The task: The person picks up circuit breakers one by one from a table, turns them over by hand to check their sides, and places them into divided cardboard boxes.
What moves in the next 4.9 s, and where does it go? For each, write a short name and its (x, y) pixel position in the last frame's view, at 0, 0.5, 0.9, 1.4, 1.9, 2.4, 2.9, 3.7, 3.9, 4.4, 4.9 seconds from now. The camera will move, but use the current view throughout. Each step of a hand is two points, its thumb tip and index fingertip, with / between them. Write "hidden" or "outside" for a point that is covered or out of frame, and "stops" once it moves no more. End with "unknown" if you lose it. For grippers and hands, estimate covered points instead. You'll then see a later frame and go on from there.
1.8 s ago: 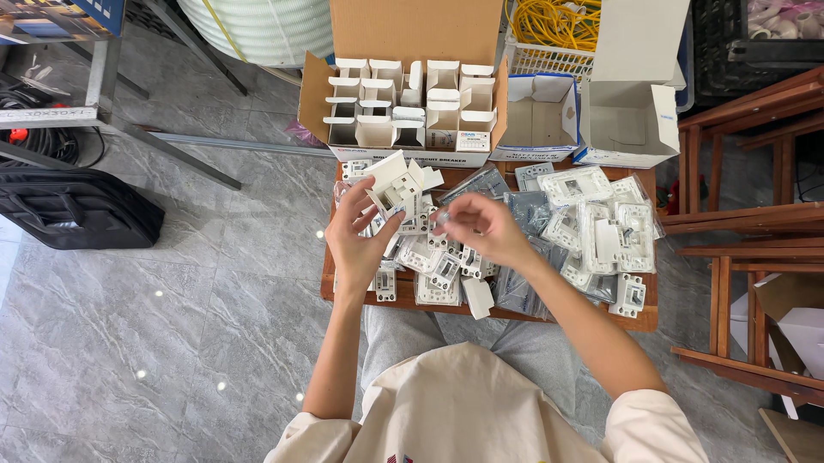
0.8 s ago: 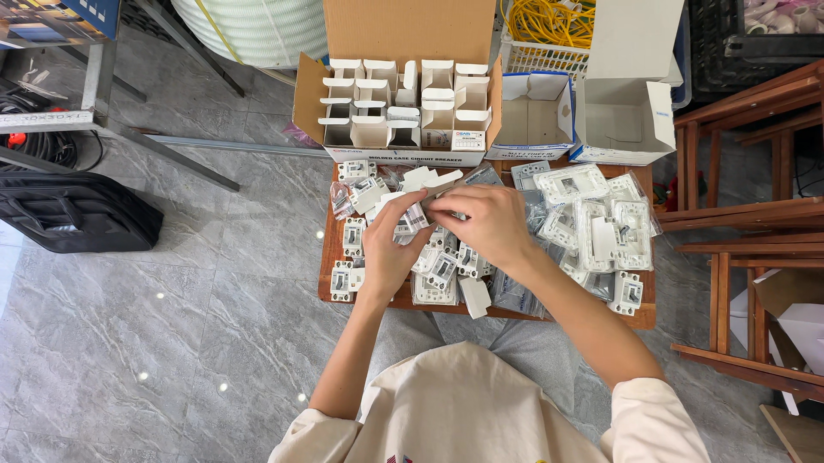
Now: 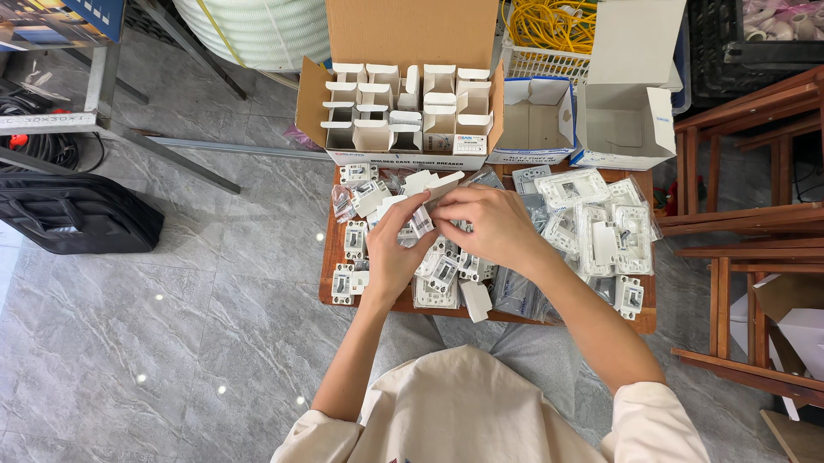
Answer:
small white printed cardboard box: (427, 208) (433, 205) (445, 209) (454, 218) (460, 227) (458, 228) (455, 229) (455, 231) stops
left hand: (434, 230)/(426, 195) (438, 229)/(415, 187) (445, 232)/(428, 206) (452, 235)/(443, 213) (457, 239)/(450, 216) (455, 234)/(446, 213) (449, 230)/(439, 204) (451, 236)/(444, 201) (449, 235)/(442, 203) (452, 238)/(448, 213) (447, 230)/(438, 210)
right hand: (440, 218)/(438, 220) (434, 235)/(429, 214) (455, 218)/(451, 191) (494, 176)/(486, 170) (477, 193)/(470, 186) (468, 212)/(463, 188) (468, 203)/(465, 192) (468, 206)/(462, 198) (465, 211)/(461, 203) (467, 226)/(462, 223) (461, 227)/(455, 202)

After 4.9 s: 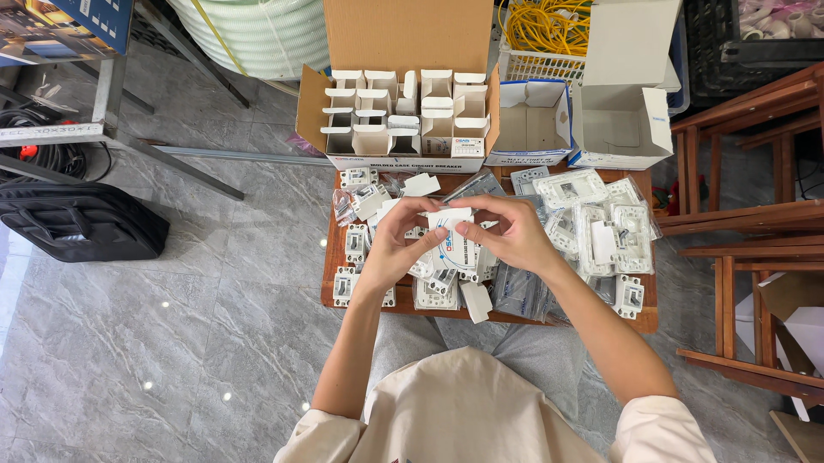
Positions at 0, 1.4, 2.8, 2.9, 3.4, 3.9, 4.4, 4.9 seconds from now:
small white printed cardboard box: (452, 237) (443, 229) (446, 221) (445, 221) (446, 217) (451, 222) (440, 137) (440, 137)
left hand: (445, 229)/(435, 210) (443, 224)/(438, 196) (443, 225)/(440, 201) (442, 226)/(441, 202) (445, 228)/(442, 211) (451, 238)/(431, 195) (421, 226)/(406, 192) (417, 224)/(404, 193)
right hand: (458, 227)/(451, 202) (463, 209)/(456, 205) (452, 230)/(453, 207) (451, 232)/(452, 207) (455, 230)/(451, 213) (453, 228)/(449, 198) (439, 146)/(441, 117) (442, 144)/(441, 118)

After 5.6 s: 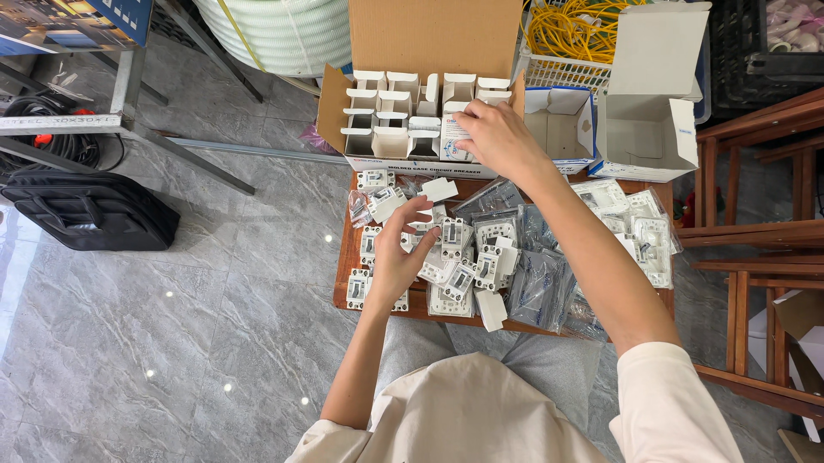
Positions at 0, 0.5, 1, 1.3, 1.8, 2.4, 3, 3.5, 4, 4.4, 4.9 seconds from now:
small white printed cardboard box: (457, 134) (461, 134) (455, 141) (454, 144) (456, 151) stops
small white printed cardboard box: (497, 134) (497, 134) (497, 134) (497, 134) (497, 134) (497, 134) (497, 134) (493, 139) (494, 134) (493, 137) (476, 189)
right hand: (457, 145)/(454, 123) (466, 136)/(464, 110) (457, 157)/(453, 134) (452, 169)/(453, 148) (468, 168)/(458, 146) (501, 134)/(501, 132) (507, 147)/(506, 128) (506, 136)/(505, 131) (507, 117)/(508, 108) (522, 113)/(522, 108) (482, 176)/(480, 165)

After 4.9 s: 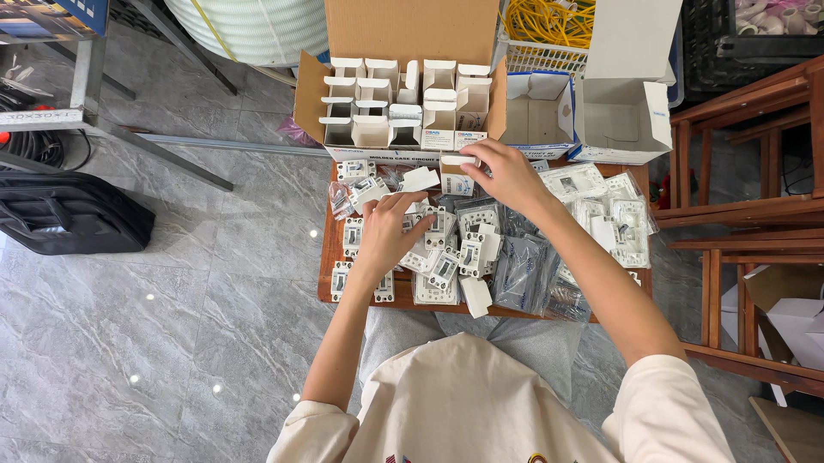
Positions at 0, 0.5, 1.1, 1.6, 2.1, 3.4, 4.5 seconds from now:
white circuit breaker: (438, 223) (438, 223) (454, 210) (463, 213) (461, 220) (453, 231) (476, 203)
left hand: (431, 218)/(427, 196) (445, 251)/(429, 201) (460, 247)/(455, 193) (437, 209)/(443, 197) (434, 212)/(446, 202) (450, 209)/(453, 208) (443, 182)/(444, 150)
right hand: (464, 163)/(461, 153) (466, 167)/(472, 143) (456, 235)/(451, 210) (451, 221)/(454, 195) (448, 228)/(459, 202) (457, 254)/(452, 238) (481, 211)/(479, 189)

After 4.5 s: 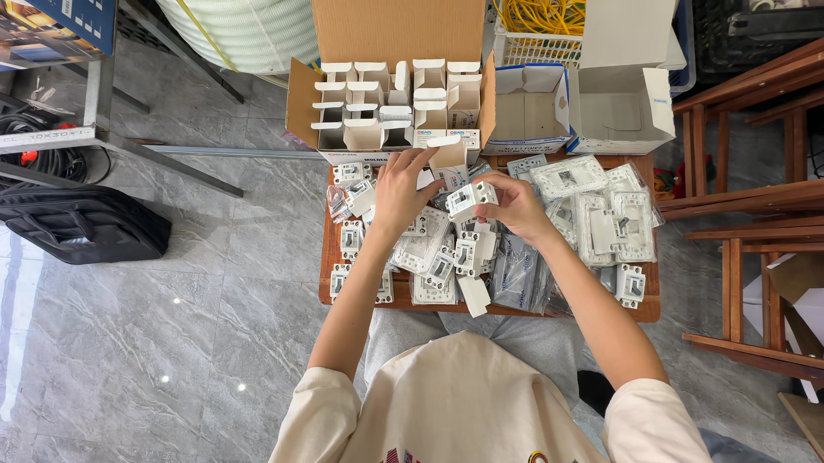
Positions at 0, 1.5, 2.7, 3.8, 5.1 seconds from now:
small white printed cardboard box: (447, 163) (430, 198) (438, 189) (381, 174) (431, 197)
white circuit breaker: (470, 201) (474, 180) (447, 193) (388, 178) hidden
small clear bag of screws: hidden hidden hidden (379, 252) (422, 210)
left hand: (437, 181)/(436, 149) (442, 218)/(441, 166) (440, 213)/(426, 163) (382, 196)/(352, 155) (439, 220)/(433, 187)
right hand: (473, 210)/(471, 187) (484, 180)/(477, 163) (448, 211)/(454, 188) (388, 262)/(387, 263) (440, 205)/(440, 202)

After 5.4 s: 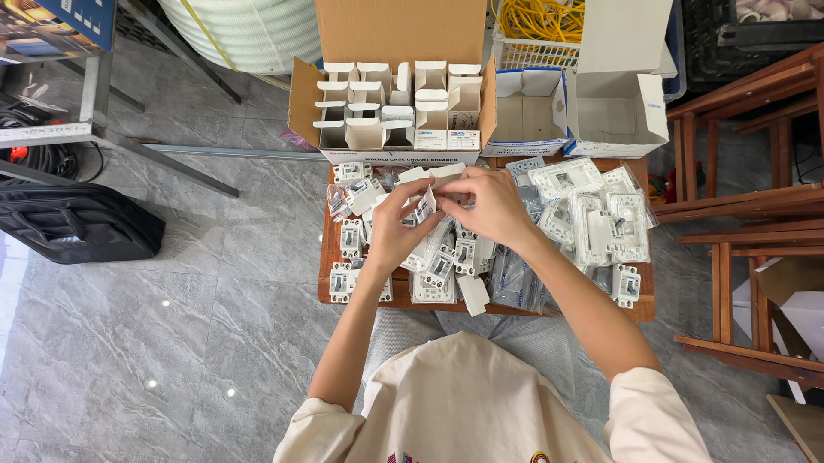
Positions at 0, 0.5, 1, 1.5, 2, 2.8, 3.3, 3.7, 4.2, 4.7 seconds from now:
small white printed cardboard box: (434, 193) (438, 193) (448, 206) (451, 210) (449, 213) (451, 215) (447, 212) (449, 212) (446, 207) (454, 177)
left hand: (440, 216)/(433, 182) (434, 208)/(417, 172) (441, 208)/(436, 196) (443, 207)/(438, 195) (438, 204)/(425, 185) (441, 204)/(433, 188) (431, 194)/(428, 183) (434, 197)/(433, 192) (440, 210)/(436, 197) (444, 198)/(436, 170)
right hand: (441, 203)/(438, 200) (448, 211)/(450, 183) (463, 193)/(458, 191) (466, 176)/(461, 172) (461, 190)/(456, 180) (462, 192)/(455, 183) (450, 211)/(444, 180) (452, 207)/(447, 186) (453, 209)/(449, 187) (462, 184)/(451, 159)

